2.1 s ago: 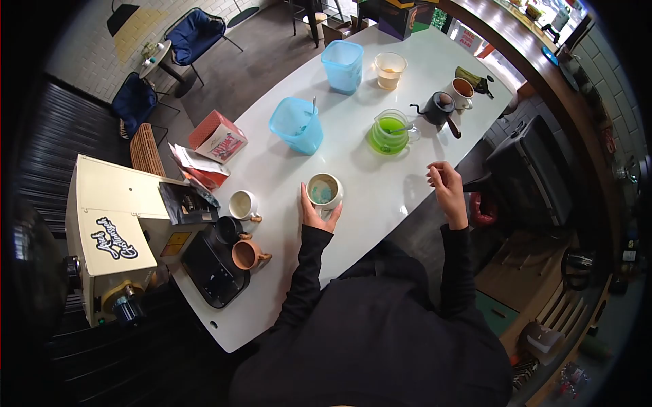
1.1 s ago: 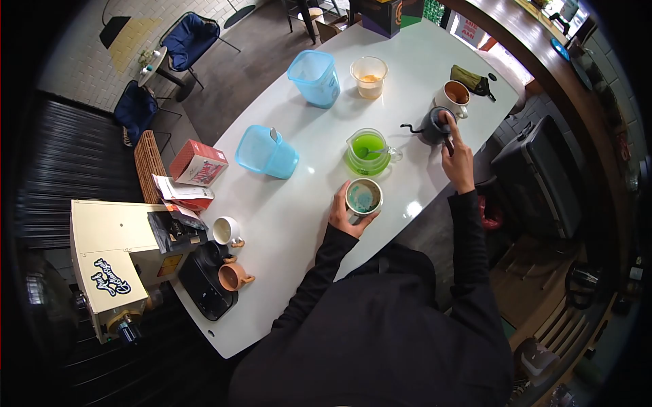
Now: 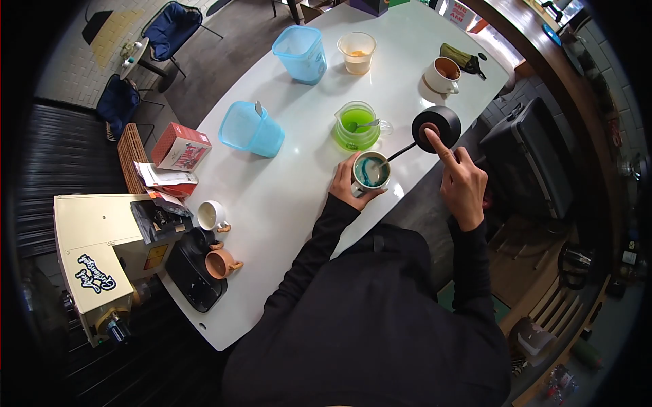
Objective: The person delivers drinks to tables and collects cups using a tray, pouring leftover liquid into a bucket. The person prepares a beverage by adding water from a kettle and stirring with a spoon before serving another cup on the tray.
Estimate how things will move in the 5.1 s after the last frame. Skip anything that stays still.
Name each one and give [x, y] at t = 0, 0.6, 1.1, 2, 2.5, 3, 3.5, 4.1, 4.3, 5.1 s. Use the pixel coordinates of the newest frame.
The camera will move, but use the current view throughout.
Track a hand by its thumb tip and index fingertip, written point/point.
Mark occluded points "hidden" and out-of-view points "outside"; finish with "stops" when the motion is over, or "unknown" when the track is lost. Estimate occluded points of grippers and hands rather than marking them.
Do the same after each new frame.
white ceramic mug: [370, 173] [369, 173] [369, 173] [370, 173] [370, 173] [370, 172] [369, 173] [370, 172] [370, 173] [344, 176]
black gooseneck kettle: [436, 130] [431, 138] [434, 137] [429, 130] [427, 133] [425, 136] [423, 136] [424, 148] [430, 145] [429, 112]
right hand: [453, 165]/[431, 130] [449, 172]/[426, 137] [452, 170]/[429, 136] [446, 165]/[420, 134] [445, 166]/[420, 137] [443, 169]/[416, 141] [443, 168]/[415, 141] [437, 170]/[437, 133] [440, 169]/[446, 132] [431, 127]/[442, 98]

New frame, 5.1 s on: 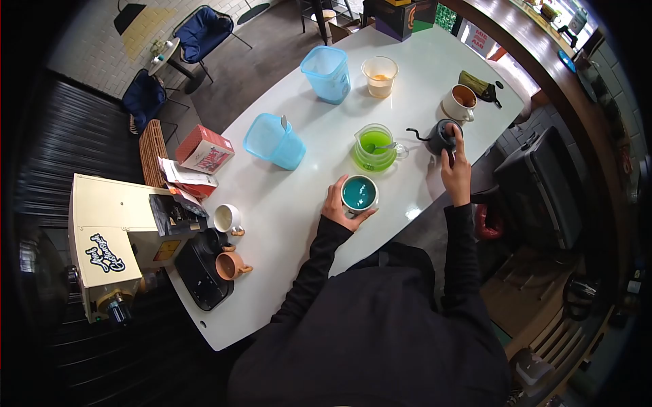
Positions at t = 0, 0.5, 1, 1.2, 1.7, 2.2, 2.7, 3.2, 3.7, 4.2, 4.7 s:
metal spoon: [384, 148] [382, 146] [382, 144] [386, 139] [365, 194] [366, 187] [362, 203] [367, 195] [367, 192] [370, 188] [366, 184]
right hand: [444, 153]/[457, 125] [394, 142]/[409, 151] [387, 137]/[395, 142] [401, 135]/[406, 137] [376, 190]/[379, 189] [367, 188]/[369, 183] [369, 205]/[365, 199] [377, 200]/[371, 193] [380, 199]/[371, 189] [381, 194]/[375, 186] [373, 188]/[370, 181]

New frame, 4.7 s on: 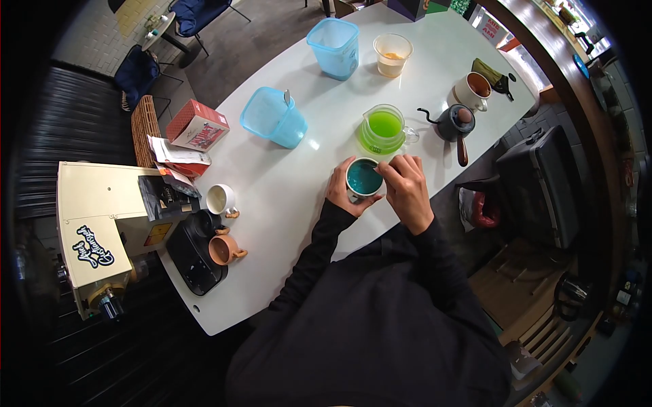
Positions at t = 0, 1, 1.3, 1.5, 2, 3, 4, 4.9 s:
metal spoon: [374, 169] [367, 177] [376, 169] [370, 185] [378, 175] [365, 180] [363, 175] [368, 184]
right hand: [382, 174]/[381, 167] [375, 178]/[374, 173] [385, 175]/[383, 169] [381, 189]/[376, 183] [385, 179]/[383, 175] [366, 180]/[367, 174] [370, 180]/[368, 176] [376, 186]/[375, 182]

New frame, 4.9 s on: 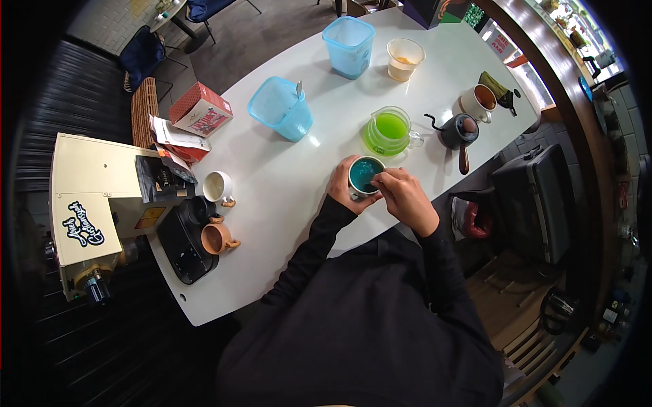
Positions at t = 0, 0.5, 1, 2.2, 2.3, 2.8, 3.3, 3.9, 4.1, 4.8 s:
metal spoon: [372, 183] [371, 183] [371, 180] [385, 180] [385, 184] [410, 162] [407, 131] [402, 134] stops
left hand: [379, 196]/[356, 157] [380, 197]/[357, 157] [379, 197]/[357, 158] [380, 195]/[357, 156] [380, 196]/[358, 157] [383, 200]/[363, 160] [381, 204]/[358, 164] [377, 200]/[354, 164] [376, 199]/[353, 162] [340, 175]/[333, 154]
right hand: [380, 186]/[379, 182] [378, 183]/[379, 181] [377, 182]/[378, 180] [401, 188]/[399, 183] [403, 192]/[399, 187] [436, 170]/[430, 166] [416, 132]/[415, 132] [406, 136]/[409, 127] [415, 145]/[421, 127] [383, 204]/[395, 161]

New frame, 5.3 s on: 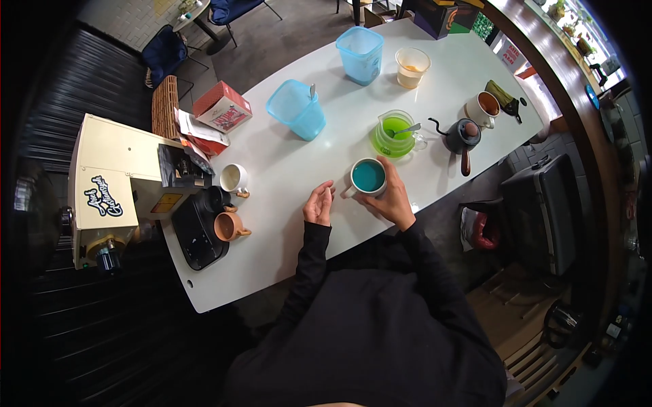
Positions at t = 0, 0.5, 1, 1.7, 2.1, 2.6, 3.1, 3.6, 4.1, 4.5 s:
white ceramic mug: [368, 177] [390, 226] [434, 384] outside outside [396, 387] [271, 377] [200, 350] [167, 308] [150, 287]
round dark serving tray: hidden [433, 400] [433, 400] [427, 403] [424, 404] [394, 403] [250, 395] [182, 365] [150, 316] [133, 291]
left hand: [327, 192]/[330, 182] [329, 222]/[340, 218] [422, 312]/[428, 311] [433, 374]/[425, 368] [430, 373]/[418, 367] [379, 359]/[365, 357] [230, 345]/[239, 342] [183, 347]/[191, 345] [163, 313]/[162, 307] [142, 291]/[146, 287]
right hand: [359, 196]/[378, 157] [376, 232]/[407, 212] [424, 375]/[444, 387] outside [421, 404]/outside outside [308, 397]/[319, 387] [211, 344]/[208, 332] [171, 298]/[170, 287] [158, 276]/[159, 266]

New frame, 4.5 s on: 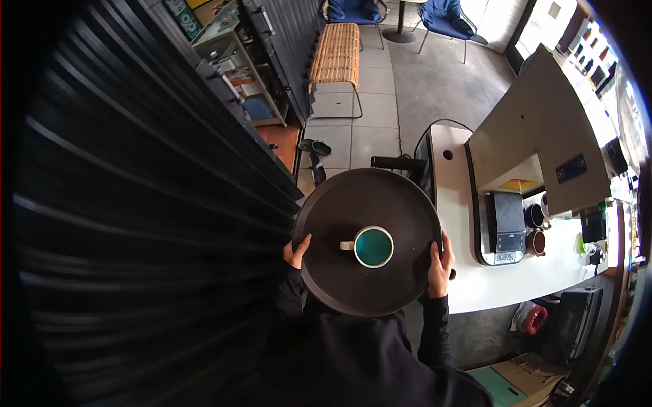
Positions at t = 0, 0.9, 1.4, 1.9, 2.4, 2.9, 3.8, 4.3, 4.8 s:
white ceramic mug: [373, 247] [362, 123] [396, 69] [421, 47] [425, 20] outside outside outside outside
round dark serving tray: [368, 242] [354, 97] [395, 43] [418, 27] [421, 4] outside outside outside outside
left hand: [307, 237]/[308, 233] [323, 97]/[321, 105] [364, 51]/[360, 55] [392, 34]/[386, 40] [396, 13]/[395, 20] outside/[397, 0] outside outside outside
right hand: [434, 243]/[437, 230] [410, 146]/[420, 141] [434, 85]/[442, 84] [451, 56]/[458, 56] [450, 20]/[453, 20] outside outside outside outside

